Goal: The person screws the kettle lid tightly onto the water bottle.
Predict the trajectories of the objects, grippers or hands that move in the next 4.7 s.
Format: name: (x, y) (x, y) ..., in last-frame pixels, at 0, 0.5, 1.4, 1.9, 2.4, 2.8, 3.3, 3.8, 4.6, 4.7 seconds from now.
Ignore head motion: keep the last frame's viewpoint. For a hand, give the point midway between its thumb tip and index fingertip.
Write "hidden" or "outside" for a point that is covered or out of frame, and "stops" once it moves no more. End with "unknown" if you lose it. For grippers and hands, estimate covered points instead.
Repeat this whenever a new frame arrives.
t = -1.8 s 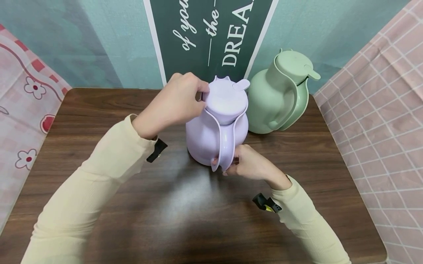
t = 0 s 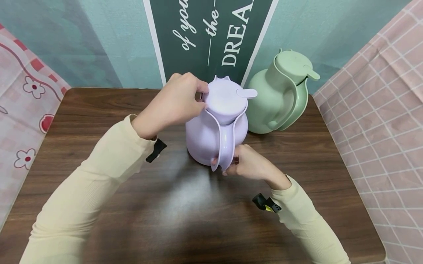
left hand: (202, 102) (197, 98) (198, 93) (198, 99) (197, 97) (197, 95) (198, 92) (199, 100) (208, 106) (210, 105)

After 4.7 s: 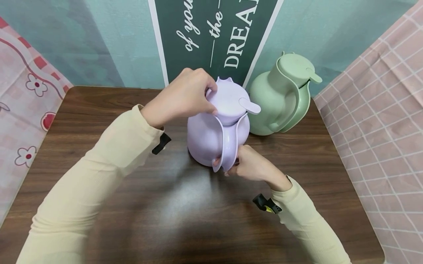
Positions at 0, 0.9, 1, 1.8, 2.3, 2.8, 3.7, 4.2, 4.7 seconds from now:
left hand: (214, 106) (223, 103) (223, 104) (223, 104) (223, 100) (223, 100) (219, 111) stops

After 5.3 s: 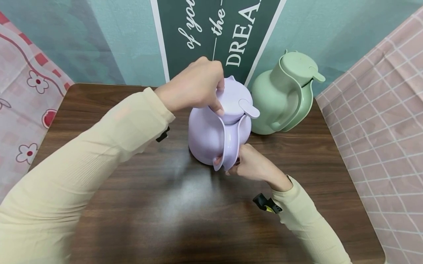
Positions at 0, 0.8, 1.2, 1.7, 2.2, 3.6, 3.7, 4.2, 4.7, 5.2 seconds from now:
left hand: (221, 108) (222, 108) (222, 107) (222, 106) (223, 104) (223, 103) (223, 103) (223, 100) (223, 101) (221, 98)

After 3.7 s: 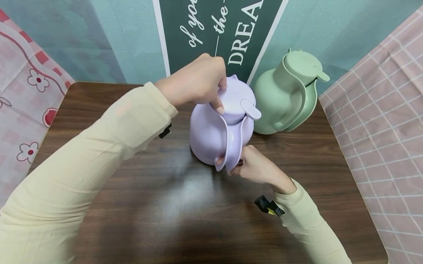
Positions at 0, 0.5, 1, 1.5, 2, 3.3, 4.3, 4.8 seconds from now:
purple kettle lid: (235, 98) (234, 99) (234, 99) (233, 98) (232, 97) (232, 98) (233, 95) (235, 89)
purple kettle: (222, 132) (221, 132) (221, 133) (221, 133) (221, 133) (221, 132) (223, 129) (225, 123)
left hand: (227, 102) (228, 100) (228, 101) (226, 97) (195, 95) (202, 148) (205, 148) (206, 141)
right hand: (229, 170) (229, 170) (228, 170) (228, 170) (228, 170) (227, 171) (230, 168) (231, 161)

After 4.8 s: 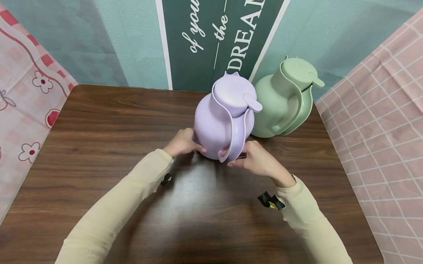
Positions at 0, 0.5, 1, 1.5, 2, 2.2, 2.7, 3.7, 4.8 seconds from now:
purple kettle lid: (235, 92) (237, 84) (239, 78) (238, 74) (236, 68) (237, 67) (236, 64) stops
purple kettle: (224, 125) (226, 118) (228, 112) (227, 109) (227, 104) (227, 102) (226, 99) stops
left hand: (206, 143) (209, 133) (210, 127) (209, 124) (209, 118) (209, 116) (208, 113) stops
right hand: (230, 161) (231, 152) (233, 144) (233, 140) (231, 133) (230, 131) (230, 127) (230, 125) (229, 124)

